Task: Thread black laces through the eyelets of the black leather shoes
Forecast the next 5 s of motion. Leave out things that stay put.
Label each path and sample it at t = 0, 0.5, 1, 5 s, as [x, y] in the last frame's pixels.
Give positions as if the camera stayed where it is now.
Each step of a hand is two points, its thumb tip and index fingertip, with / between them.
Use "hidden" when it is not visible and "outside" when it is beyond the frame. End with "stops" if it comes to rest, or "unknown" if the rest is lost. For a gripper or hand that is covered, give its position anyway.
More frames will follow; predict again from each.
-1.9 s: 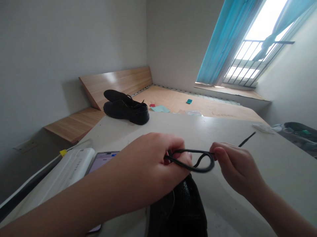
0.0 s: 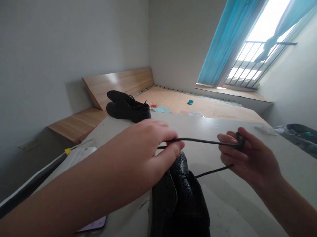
black leather shoe: [180, 200] [180, 200] [180, 200] [189, 213]
black shoelace: [211, 142] [191, 166] [221, 167] [202, 160]
left hand: [183, 145]/[172, 160] [184, 156]/[168, 171] [201, 169]/[222, 190] [179, 225]/[175, 214]
right hand: [235, 129]/[235, 141] [194, 180]/[197, 183] [238, 162]/[210, 170] [230, 219]/[202, 195]

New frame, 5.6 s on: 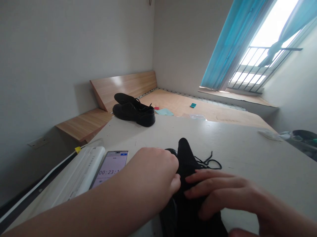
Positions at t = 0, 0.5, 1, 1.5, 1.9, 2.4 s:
black leather shoe: [177, 207] [175, 208] [194, 209] [198, 211] [199, 213] [186, 221]
black shoelace: [208, 162] [208, 162] [208, 162] [206, 168] [204, 164] [234, 171]
black insole: [194, 191] [190, 185] [191, 187] [192, 190] stops
left hand: [178, 174]/[168, 183] [173, 173]/[167, 169] [187, 233]/[173, 226] [189, 236]/[176, 224] outside [184, 213]/[176, 201]
right hand: outside/[198, 218] [194, 236]/[184, 213] [210, 159]/[205, 158] [209, 182]/[201, 166] [201, 163]/[201, 166] [222, 155]/[207, 164]

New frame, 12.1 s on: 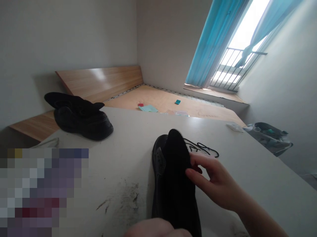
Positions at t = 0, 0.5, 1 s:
black leather shoe: hidden [179, 192] [172, 192]
black insole: [179, 181] [193, 177] [186, 174]
right hand: [188, 166]/[194, 176] [187, 148]/[192, 153] [181, 191]/[181, 166]

